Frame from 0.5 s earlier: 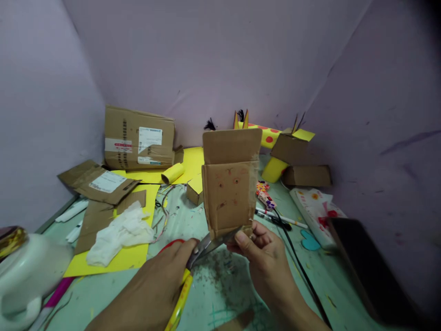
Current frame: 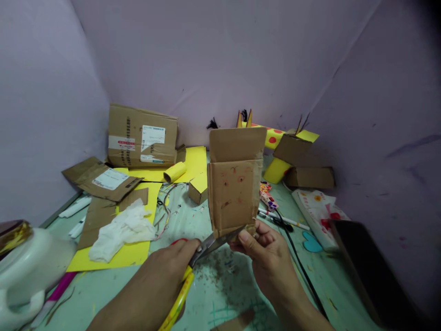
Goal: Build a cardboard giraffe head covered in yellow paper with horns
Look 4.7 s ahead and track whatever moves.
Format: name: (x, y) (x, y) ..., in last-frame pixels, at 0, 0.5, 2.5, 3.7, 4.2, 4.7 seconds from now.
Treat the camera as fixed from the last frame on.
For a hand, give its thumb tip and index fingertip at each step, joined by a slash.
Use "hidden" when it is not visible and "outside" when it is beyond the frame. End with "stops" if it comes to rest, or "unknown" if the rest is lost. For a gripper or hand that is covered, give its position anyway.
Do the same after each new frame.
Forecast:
red and yellow handled scissors: (195, 257) (190, 258) (185, 258) (187, 267) (165, 297) (158, 254)
brown cardboard panel with flap: (235, 184) (229, 185) (210, 199) (206, 224) (195, 229) (195, 229)
left hand: (183, 272)/(202, 267) (179, 264)/(195, 267) (172, 259)/(183, 268) (172, 264)/(185, 267) (154, 306)/(168, 308) (176, 260)/(175, 250)
right hand: (238, 231)/(235, 226) (238, 233)/(237, 230) (231, 246)/(241, 242) (220, 256)/(229, 249) (249, 231)/(247, 229) (242, 227)/(241, 226)

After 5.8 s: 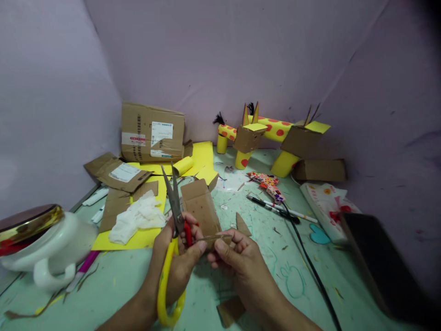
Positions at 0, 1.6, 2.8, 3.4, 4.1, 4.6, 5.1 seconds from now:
red and yellow handled scissors: (178, 232) (163, 222) (158, 234) stops
small cardboard triangle horn: (215, 238) (225, 219) (220, 249) (228, 259) (229, 255) stops
left hand: (204, 236)/(193, 222) (171, 214)/(166, 208) (225, 240)/(217, 251) (236, 251)/(225, 260) (233, 255)/(225, 269) stops
right hand: (214, 243)/(215, 237) (225, 224)/(224, 228) (256, 231)/(272, 256) (232, 256)/(234, 252) (230, 253)/(234, 242) (232, 254)/(233, 243) (229, 257)/(233, 244)

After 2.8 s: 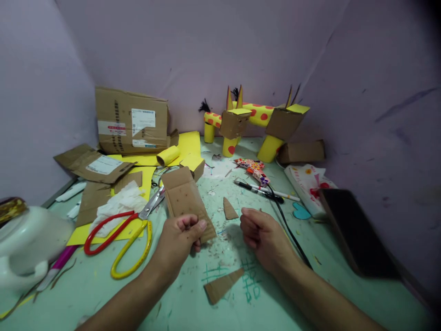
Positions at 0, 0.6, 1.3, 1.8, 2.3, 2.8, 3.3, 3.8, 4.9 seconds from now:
small cardboard triangle horn: (205, 231) (213, 239) (214, 235) (214, 234) (214, 234) (214, 235) (215, 235) (214, 238) (215, 233)
left hand: (210, 222)/(203, 233) (220, 230)/(210, 241) (218, 235)/(210, 249) (219, 234)/(210, 250) (218, 235)/(209, 249) (218, 233)/(210, 253) (221, 235)/(210, 253) (218, 238)/(208, 237) (216, 234)/(208, 233)
right hand: (239, 209)/(256, 231) (216, 234)/(219, 233) (215, 233)/(220, 224) (217, 234)/(219, 225) (215, 237)/(219, 226) (216, 238)/(220, 226) (215, 242)/(221, 228) (217, 251)/(218, 236) (212, 241)/(216, 238)

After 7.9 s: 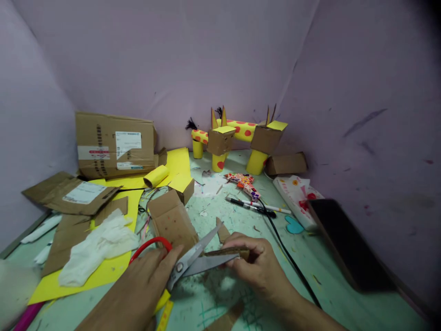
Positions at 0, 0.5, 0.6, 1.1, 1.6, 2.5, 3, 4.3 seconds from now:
red and yellow handled scissors: (174, 274) (172, 282) (171, 280) (173, 283) (174, 281) (158, 258) (164, 267) (171, 276)
small cardboard triangle horn: (229, 253) (227, 262) (228, 261) (229, 265) (232, 261) (225, 258) (219, 269) (215, 263)
left hand: (153, 275)/(179, 247) (145, 305)/(182, 254) (143, 306)/(181, 256) (142, 311)/(185, 262) (143, 295)/(179, 262) (156, 271)/(175, 251) (185, 279)/(181, 258) (158, 301)/(179, 254)
right hand: (226, 262)/(219, 255) (228, 274)/(216, 263) (228, 273)/(216, 263) (231, 278)/(216, 266) (229, 274)/(218, 263) (221, 265)/(217, 258) (216, 276)/(211, 271) (216, 268)/(219, 265)

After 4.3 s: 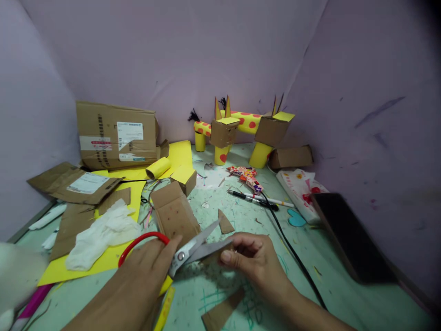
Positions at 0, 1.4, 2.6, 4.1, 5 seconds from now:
red and yellow handled scissors: (174, 263) (184, 271) (169, 257) (155, 240) (160, 241)
small cardboard triangle horn: (216, 252) (226, 252) (211, 266) (226, 234) (215, 260)
left hand: (161, 286)/(180, 243) (164, 278)/(190, 262) (199, 263)/(186, 245) (159, 245)/(161, 235) (213, 242)/(199, 251)
right hand: (218, 257)/(220, 253) (221, 256)/(224, 253) (211, 273)/(214, 270) (228, 234)/(227, 238) (219, 247)/(213, 264)

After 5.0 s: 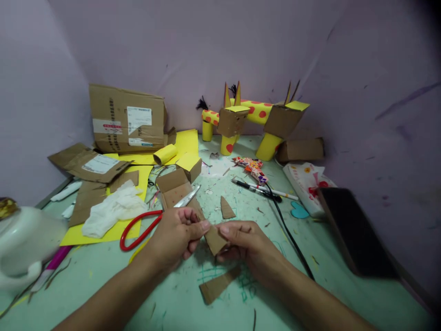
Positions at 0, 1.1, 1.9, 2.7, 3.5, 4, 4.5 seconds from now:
small cardboard triangle horn: (214, 237) (217, 229) (216, 230) (217, 232) (223, 232) (220, 236) (212, 251)
left hand: (213, 221)/(200, 228) (220, 237)/(205, 244) (221, 242)/(204, 249) (216, 244)/(204, 254) (217, 235)/(213, 253) (217, 249)/(209, 259) (213, 239)/(208, 240)
right hand: (219, 225)/(212, 241) (219, 229)/(221, 235) (218, 232)/(219, 237) (217, 233)/(220, 241) (218, 230)/(220, 239) (214, 235)/(221, 244) (205, 255)/(206, 265)

